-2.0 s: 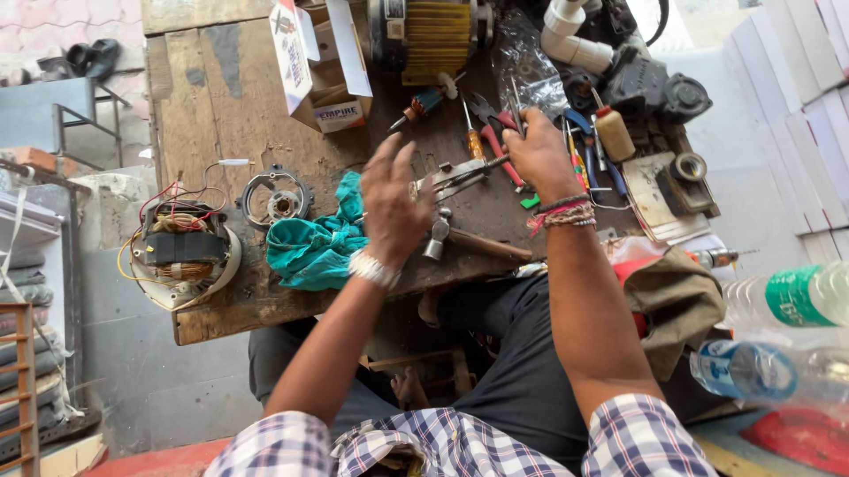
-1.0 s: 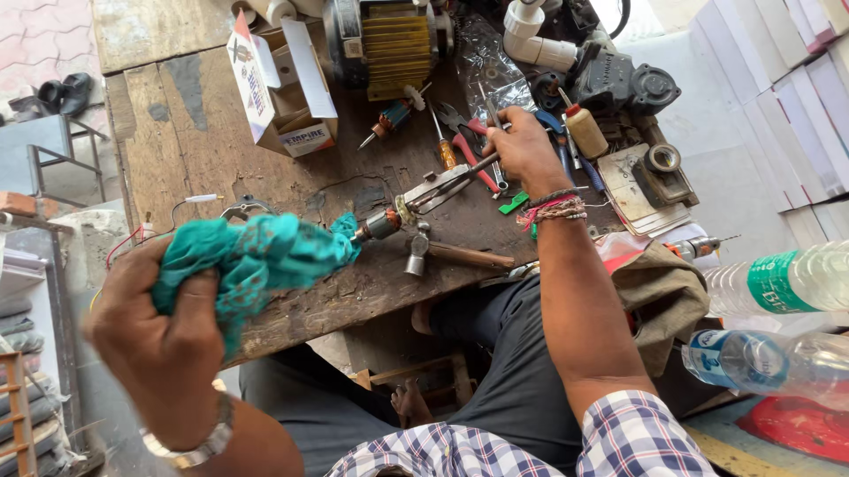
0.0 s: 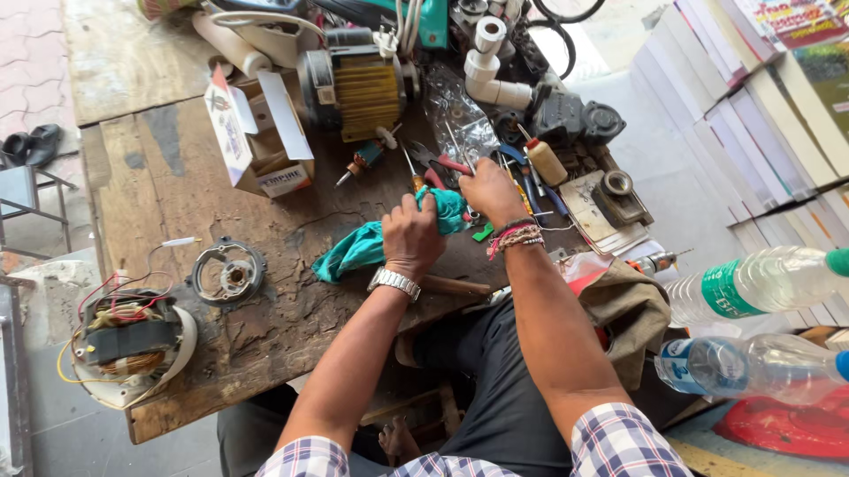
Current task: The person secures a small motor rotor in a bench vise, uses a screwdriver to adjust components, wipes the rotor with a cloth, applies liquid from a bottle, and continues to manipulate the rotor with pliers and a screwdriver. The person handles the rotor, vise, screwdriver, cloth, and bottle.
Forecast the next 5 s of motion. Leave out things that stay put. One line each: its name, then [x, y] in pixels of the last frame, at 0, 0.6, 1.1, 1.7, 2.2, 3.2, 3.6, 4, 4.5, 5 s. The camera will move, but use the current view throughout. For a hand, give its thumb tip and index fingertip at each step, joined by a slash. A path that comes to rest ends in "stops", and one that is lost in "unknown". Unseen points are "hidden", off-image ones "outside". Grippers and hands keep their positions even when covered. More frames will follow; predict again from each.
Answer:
teal cloth rag: [378, 238] [355, 234] [357, 235] [350, 224] [347, 217] [347, 209] [337, 211] [341, 211] [342, 187] [228, 198]
small grey motor rotor with pale fan: hidden hidden hidden hidden hidden hidden hidden [337, 227] [333, 205] [343, 239]
bearing puller with thin hooked jaws: [449, 197] [445, 187] [448, 199] [446, 208] hidden hidden [447, 192] [450, 188] [441, 174] [430, 202]
left hand: [437, 222]/[428, 204] [439, 218]/[418, 199] [450, 202]/[418, 211] [448, 195]/[419, 212] [450, 199]/[420, 199] [452, 184]/[409, 194] [442, 179]/[405, 186] [451, 188]/[414, 203] [441, 166]/[408, 184] [258, 200]/[209, 189]
right hand: [466, 176]/[477, 173] [455, 163]/[458, 160] [450, 193]/[465, 196] [462, 200]/[472, 206] [461, 201]/[474, 202] [458, 182]/[468, 167] [453, 173]/[469, 162] [450, 181]/[467, 189] [434, 172]/[451, 168] [459, 153]/[481, 167]

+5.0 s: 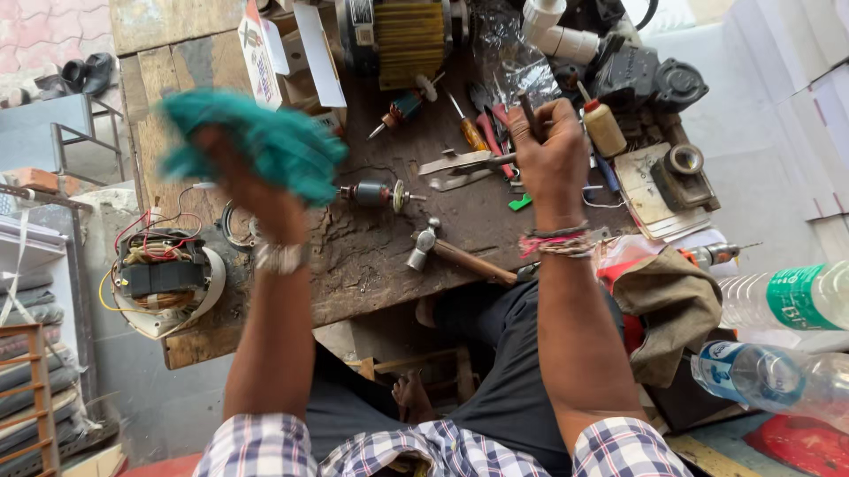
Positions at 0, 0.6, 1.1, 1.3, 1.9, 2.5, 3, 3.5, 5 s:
teal cloth rag: [259, 142] [292, 233] [283, 235] stops
small grey motor rotor with pale fan: [373, 195] [373, 195] [375, 245] [377, 238] [399, 194] [399, 196] [391, 194] [385, 192] [390, 187]
bearing puller with thin hooked jaws: [467, 166] [523, 147] [495, 179] [499, 184] [465, 188] stops
left hand: [288, 146]/[240, 131] [352, 264]/[323, 237] [356, 257]/[372, 220] [371, 254]/[375, 220] [407, 208]/[393, 181] [408, 208]/[391, 183] [410, 205]/[379, 178] [407, 202]/[374, 176] [405, 198]/[377, 174]
right hand: [507, 110]/[530, 129] [564, 102]/[570, 119] [537, 146]/[558, 144] [550, 150]/[575, 138] [454, 187]/[450, 160] [427, 197]/[425, 177] [405, 195]/[405, 175] [393, 194]/[393, 174] [471, 188]/[475, 140]

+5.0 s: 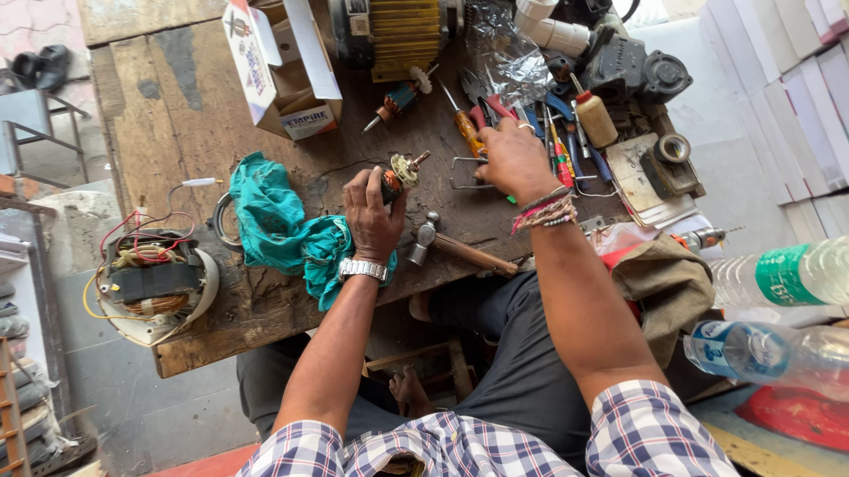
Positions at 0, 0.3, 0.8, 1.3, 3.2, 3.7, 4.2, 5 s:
ball-peen hammer with wooden handle: [459, 249] [459, 249] [444, 243] [525, 207] [545, 209] stops
left hand: [407, 191]/[380, 167] [398, 195]/[391, 167] [398, 197]/[392, 166] [397, 199]/[396, 168] [371, 194]/[359, 158] [373, 194]/[361, 157] [387, 251]/[385, 223] [412, 315]/[392, 243]
right hand: [473, 179]/[476, 131] [482, 186]/[486, 143] [454, 261]/[465, 235] [528, 224]/[538, 206] unknown

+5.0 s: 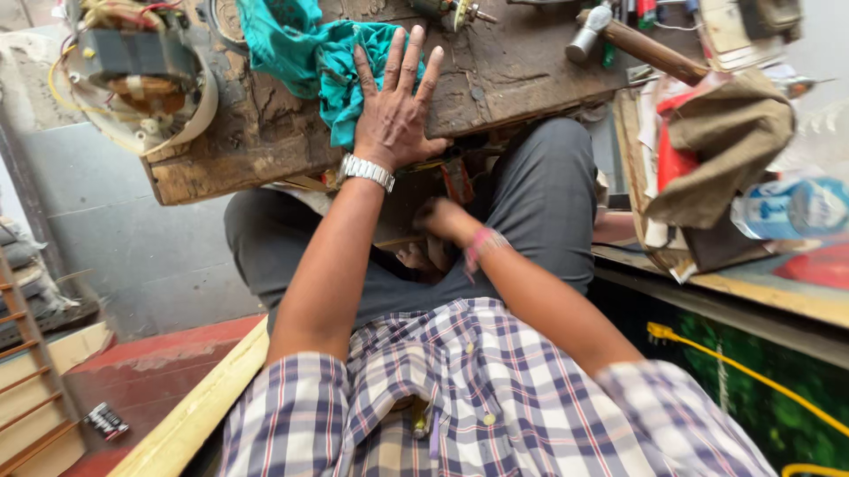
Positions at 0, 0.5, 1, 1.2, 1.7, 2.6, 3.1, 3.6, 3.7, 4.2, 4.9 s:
bearing puller with flat steel arms and thick screw: hidden hidden hidden hidden hidden [432, 213] outside outside outside outside outside
left hand: [447, 145]/[438, 44] [446, 125]/[439, 31] [445, 124]/[434, 36] [447, 121]/[433, 30] [446, 115]/[428, 13] [439, 136]/[422, 24] [445, 122]/[423, 21] outside outside outside [568, 234]/[587, 235]
right hand: [410, 224]/[414, 214] [434, 109]/[442, 108] [451, 110]/[458, 109] [447, 109]/[455, 108] [429, 118]/[434, 119] [455, 217]/[456, 214] outside outside outside outside outside

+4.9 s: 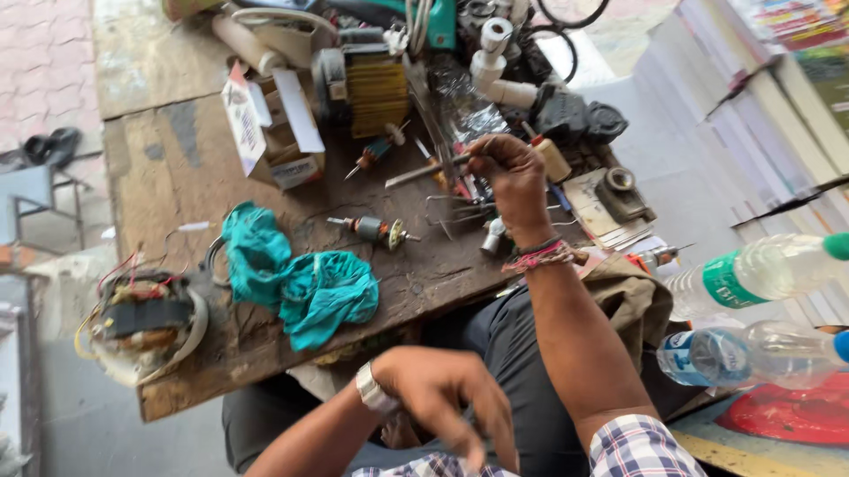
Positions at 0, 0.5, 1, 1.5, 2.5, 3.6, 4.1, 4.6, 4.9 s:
small grey motor rotor with pale fan: [371, 229] [371, 229] [371, 229] [371, 229] [370, 224] [419, 208] stops
bearing puller with flat steel arms and thick screw: [440, 166] [451, 165] [445, 165] [447, 170] [479, 174] [423, 167] stops
left hand: [467, 467]/[492, 459] [478, 429]/[507, 391] [482, 401]/[501, 357] [467, 344]/[473, 315] [400, 237]/[406, 198] [453, 227]/[417, 172] [450, 218]/[427, 180] stops
right hand: [474, 159]/[475, 148] [478, 156]/[481, 147] [475, 159]/[477, 149] [478, 161]/[480, 150] [497, 159]/[502, 152] [431, 138]/[429, 131] [443, 143]/[435, 138] [439, 148]/[436, 139] [435, 148]/[434, 137]

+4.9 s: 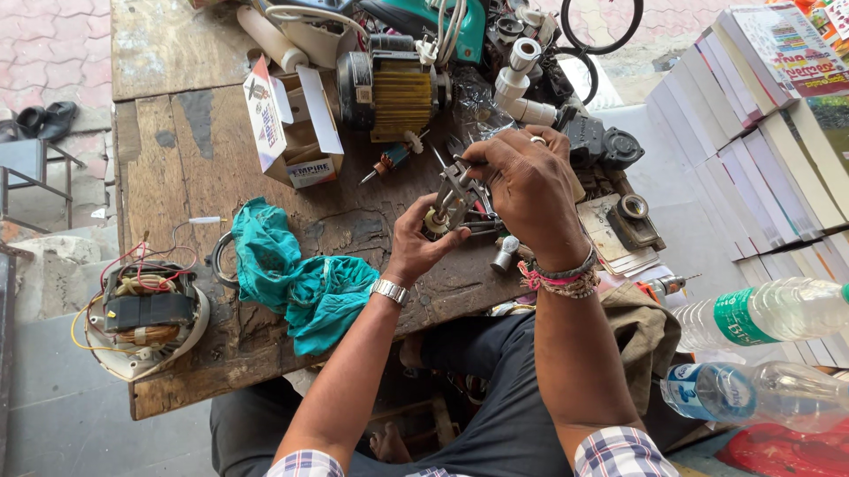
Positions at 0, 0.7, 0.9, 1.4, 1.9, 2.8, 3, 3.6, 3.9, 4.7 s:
small grey motor rotor with pale fan: [436, 221] [438, 226] [437, 226] [435, 226] [392, 255] [417, 257] [417, 257] [417, 257] [417, 257] [396, 256]
bearing puller with flat steel arms and thick screw: [454, 189] [457, 195] [456, 195] [460, 185] [522, 177] [471, 178] [470, 182] [519, 135] [493, 141] [494, 147]
left hand: [468, 235]/[451, 199] [465, 231]/[451, 202] [465, 232]/[451, 204] [462, 226]/[451, 207] [439, 271]/[452, 227] [431, 205]/[424, 188] [422, 183]/[433, 167] outside/[503, 464] [506, 460]/[527, 435] [426, 297]/[422, 235]
right hand: [469, 167]/[470, 157] [473, 168]/[469, 159] [474, 167]/[466, 159] [473, 166]/[461, 148] [541, 145]/[538, 141] [499, 164]/[501, 162] [505, 166]/[506, 163] [554, 136]/[559, 138] [537, 138]/[540, 137] [540, 133]/[540, 134]

